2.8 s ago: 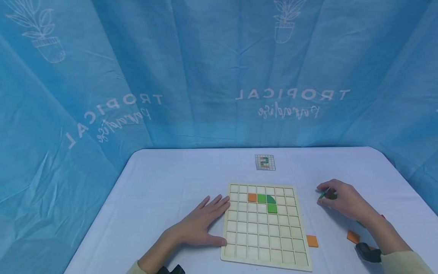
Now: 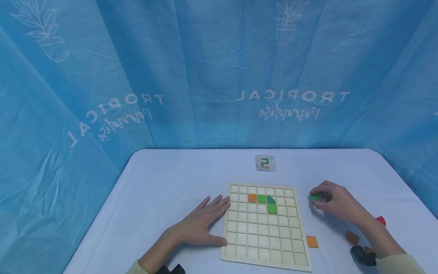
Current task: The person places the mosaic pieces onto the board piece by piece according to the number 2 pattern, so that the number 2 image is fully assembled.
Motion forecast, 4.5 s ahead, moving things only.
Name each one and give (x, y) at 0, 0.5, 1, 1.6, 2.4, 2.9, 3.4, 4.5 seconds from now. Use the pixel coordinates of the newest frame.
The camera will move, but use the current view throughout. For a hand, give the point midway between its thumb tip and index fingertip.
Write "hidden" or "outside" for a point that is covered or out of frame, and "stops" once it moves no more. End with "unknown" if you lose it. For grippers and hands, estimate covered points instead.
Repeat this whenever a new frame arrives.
dark green quarter-circle tile: (314, 197) (305, 201) (295, 206) (280, 214) (273, 218) stops
right hand: (304, 197) (295, 201) (286, 207) (270, 215) (262, 219) (268, 217) (285, 210) (317, 196)

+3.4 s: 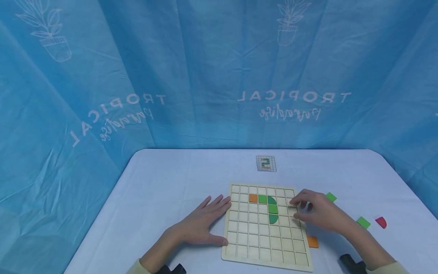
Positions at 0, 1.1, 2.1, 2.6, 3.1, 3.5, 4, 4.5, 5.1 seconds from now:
light green square tile: (331, 197) (331, 197) (330, 198) (325, 199) (317, 200) (308, 201) (299, 204) (291, 205) (279, 208)
right hand: (285, 210) (318, 197) (323, 198) (317, 198) (309, 199) (300, 201) (291, 203) (284, 205) (273, 209)

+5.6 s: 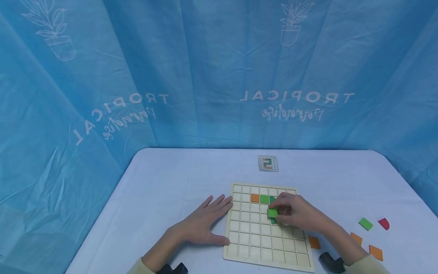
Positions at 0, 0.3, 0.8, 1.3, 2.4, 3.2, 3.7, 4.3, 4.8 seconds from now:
right hand: (266, 213) (262, 217) (260, 219) (260, 219) (271, 214) (289, 214) (302, 213) (321, 212) (342, 205)

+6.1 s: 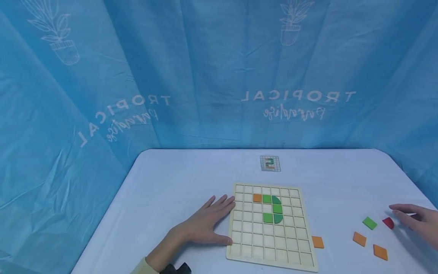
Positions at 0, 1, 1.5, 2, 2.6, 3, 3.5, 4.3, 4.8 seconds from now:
red quarter-circle tile: (389, 222) (386, 221) (384, 221) (386, 222) (388, 224) (380, 221) (361, 215) (334, 213) (322, 213)
right hand: (384, 209) (377, 220) (378, 220) unknown

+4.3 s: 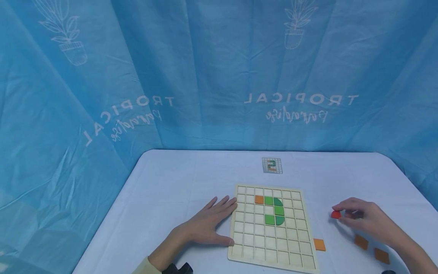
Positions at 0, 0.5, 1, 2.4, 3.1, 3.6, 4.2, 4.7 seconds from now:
red quarter-circle tile: (336, 215) (325, 214) (314, 214) (291, 210) (279, 208) (270, 211) (260, 216) (259, 219)
right hand: (327, 213) (316, 212) (307, 212) (284, 210) (272, 208) (263, 211) (254, 216) (253, 220)

